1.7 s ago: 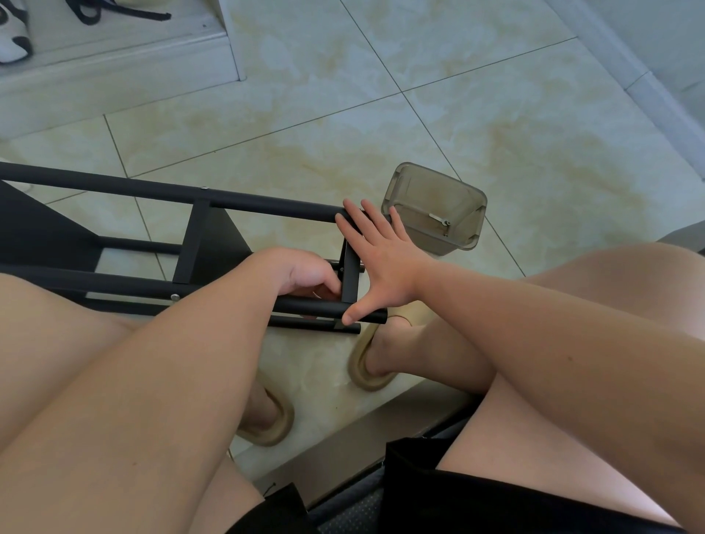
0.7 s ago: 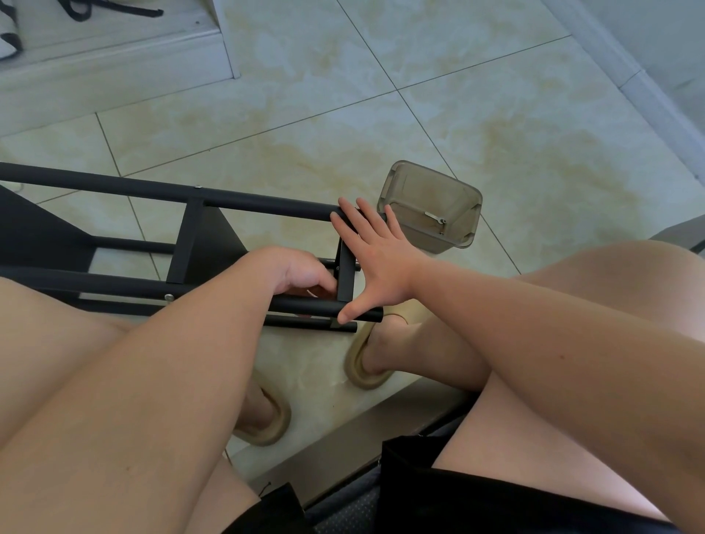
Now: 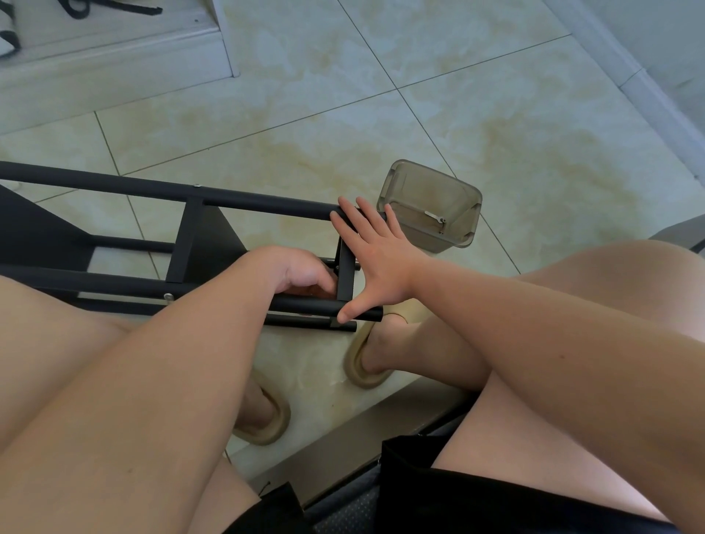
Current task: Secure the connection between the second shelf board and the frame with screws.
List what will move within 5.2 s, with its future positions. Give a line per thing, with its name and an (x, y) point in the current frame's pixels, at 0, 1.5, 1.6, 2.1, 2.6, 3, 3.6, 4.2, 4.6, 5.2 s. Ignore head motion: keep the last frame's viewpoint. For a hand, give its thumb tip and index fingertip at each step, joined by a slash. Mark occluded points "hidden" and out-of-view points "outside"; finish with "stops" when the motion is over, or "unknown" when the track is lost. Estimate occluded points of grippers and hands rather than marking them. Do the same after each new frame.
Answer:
black metal shelf rack: (194, 244) (194, 245) (195, 245) (195, 245) (194, 245) (194, 245) (196, 239) (200, 225) (197, 230) (196, 229)
left hand: (330, 297)/(336, 300) (331, 299)/(336, 302) (330, 299)/(340, 303) (332, 298)/(339, 300) (335, 298)/(338, 300) (328, 299)/(341, 299) (333, 289)/(338, 291) (336, 259)/(349, 260) (340, 268)/(348, 271) (340, 268)/(352, 270)
right hand: (334, 321)/(336, 211) (334, 319)/(335, 211) (334, 319)/(335, 211) (334, 319)/(334, 211) (334, 319)/(335, 211) (334, 319)/(335, 210) (337, 310)/(335, 204) (347, 275)/(333, 177) (345, 285)/(333, 183) (343, 285)/(333, 183)

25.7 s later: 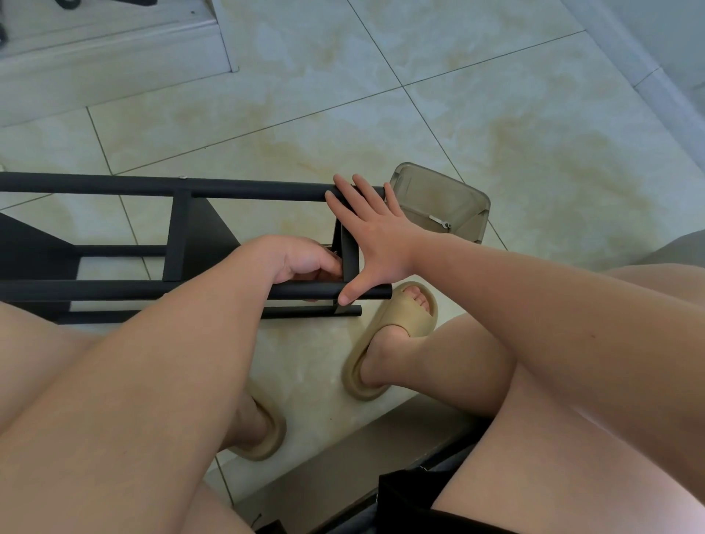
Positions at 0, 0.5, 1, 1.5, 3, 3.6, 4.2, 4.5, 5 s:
black metal shelf rack: (184, 241) (184, 241) (184, 241) (185, 231) (183, 195) (192, 191) stops
left hand: (342, 280)/(349, 286) (340, 275)/(350, 279) (341, 282)/(349, 286) (318, 244)/(307, 260) (189, 104)/(205, 89) (208, 121)/(213, 100) (327, 144)/(329, 122) (390, 199)/(395, 185) (403, 223)/(394, 224)
right hand: (336, 302)/(332, 190) (336, 302)/(331, 190) (335, 301)/(332, 189) (335, 273)/(331, 177) (282, 102)/(286, 53) (264, 111)/(275, 83) (387, 156)/(390, 124) (434, 202)/(434, 198) (454, 233)/(446, 238)

